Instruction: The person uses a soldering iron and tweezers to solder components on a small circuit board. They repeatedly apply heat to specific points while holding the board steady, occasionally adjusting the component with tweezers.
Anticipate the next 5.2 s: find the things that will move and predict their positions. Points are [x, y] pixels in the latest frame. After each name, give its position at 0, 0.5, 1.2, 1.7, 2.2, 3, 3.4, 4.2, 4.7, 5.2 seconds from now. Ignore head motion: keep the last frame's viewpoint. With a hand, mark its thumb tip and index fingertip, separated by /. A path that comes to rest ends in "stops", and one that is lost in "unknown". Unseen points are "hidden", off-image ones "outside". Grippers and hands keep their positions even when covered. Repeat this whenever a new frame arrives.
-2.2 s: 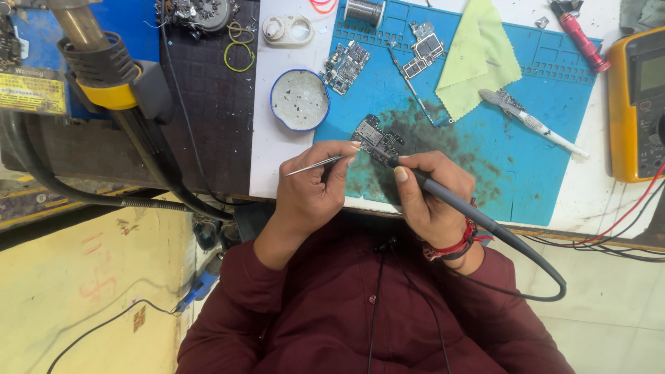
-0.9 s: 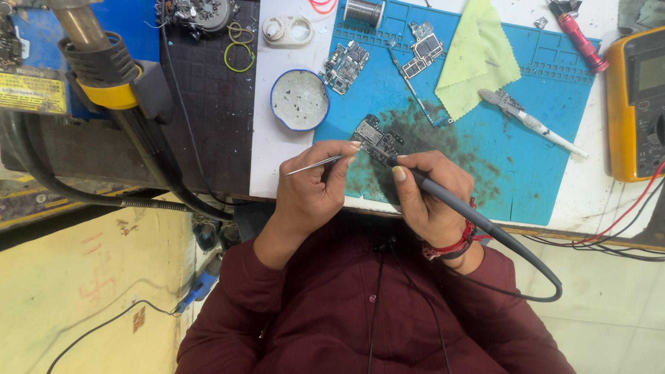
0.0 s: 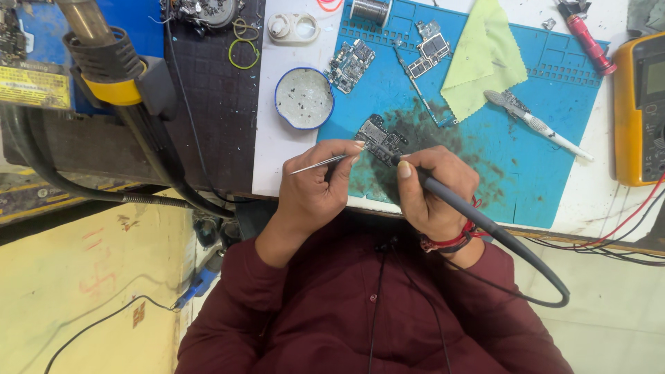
grey soldering iron: [443, 192] [441, 194] [440, 195] [440, 194] [440, 194] [414, 178] [402, 180] [442, 183] [442, 197] [442, 198]
small dark circuit board: [380, 139] [380, 139] [380, 139] [381, 140] [381, 140] [375, 136] [378, 147] [376, 156] stops
right hand: [401, 159]/[409, 162] [399, 161]/[409, 164] [397, 161]/[408, 166] [399, 161]/[408, 164] [398, 161]/[407, 166] [396, 157]/[397, 138] [377, 161]/[391, 140] [412, 153]/[429, 136] [404, 168]/[408, 168] [403, 168]/[407, 169]

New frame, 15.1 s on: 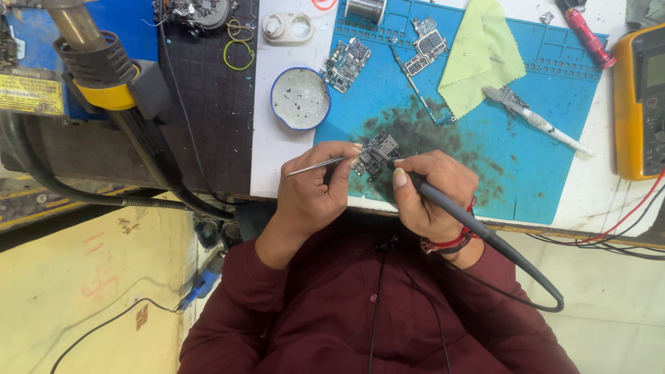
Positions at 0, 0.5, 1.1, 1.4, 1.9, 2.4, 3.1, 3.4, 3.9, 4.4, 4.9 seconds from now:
grey soldering iron: [439, 197] [438, 198] [442, 196] [446, 192] [443, 192] [442, 193] [419, 178] [398, 175] [402, 170] [438, 171] [471, 183]
metal tweezers: [321, 165] [322, 165] [321, 165] [326, 167] [328, 168] [329, 168] [322, 166] [307, 162] [309, 142] [319, 155] [327, 150]
small dark circuit board: [375, 155] [375, 155] [376, 155] [377, 155] [378, 156] [378, 154] [374, 154] [365, 155] [376, 138] stops
left hand: [353, 156]/[352, 149] [354, 156]/[352, 149] [353, 157]/[352, 150] [356, 158]/[355, 151] [356, 158]/[355, 151] [357, 159]/[356, 152] [354, 157]/[353, 149] [345, 154]/[340, 145] [347, 142]/[342, 132] [355, 149]/[351, 142] [363, 146]/[362, 138]
right hand: [400, 166]/[403, 165] [400, 167]/[403, 165] [403, 165]/[407, 165] [408, 162]/[412, 162] [404, 163]/[408, 162] [404, 163]/[409, 161] [404, 158]/[399, 141] [381, 164]/[380, 137] [375, 164]/[396, 128] [416, 152]/[444, 122] [436, 158]/[435, 153]

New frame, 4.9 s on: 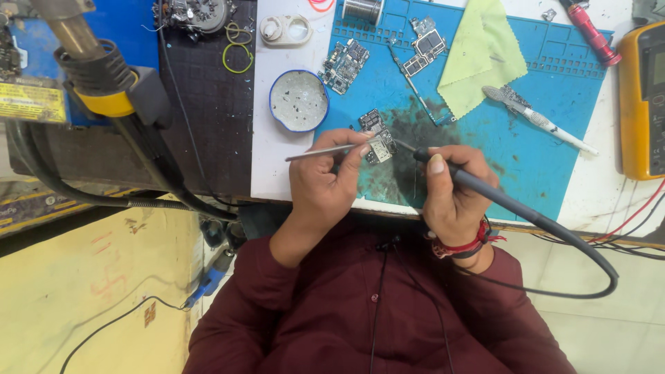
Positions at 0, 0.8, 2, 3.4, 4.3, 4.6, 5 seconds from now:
metal tweezers: [327, 151] [338, 159] [332, 159] stops
right hand: [438, 158]/[436, 153] [428, 157]/[430, 155] [425, 159]/[427, 158] stops

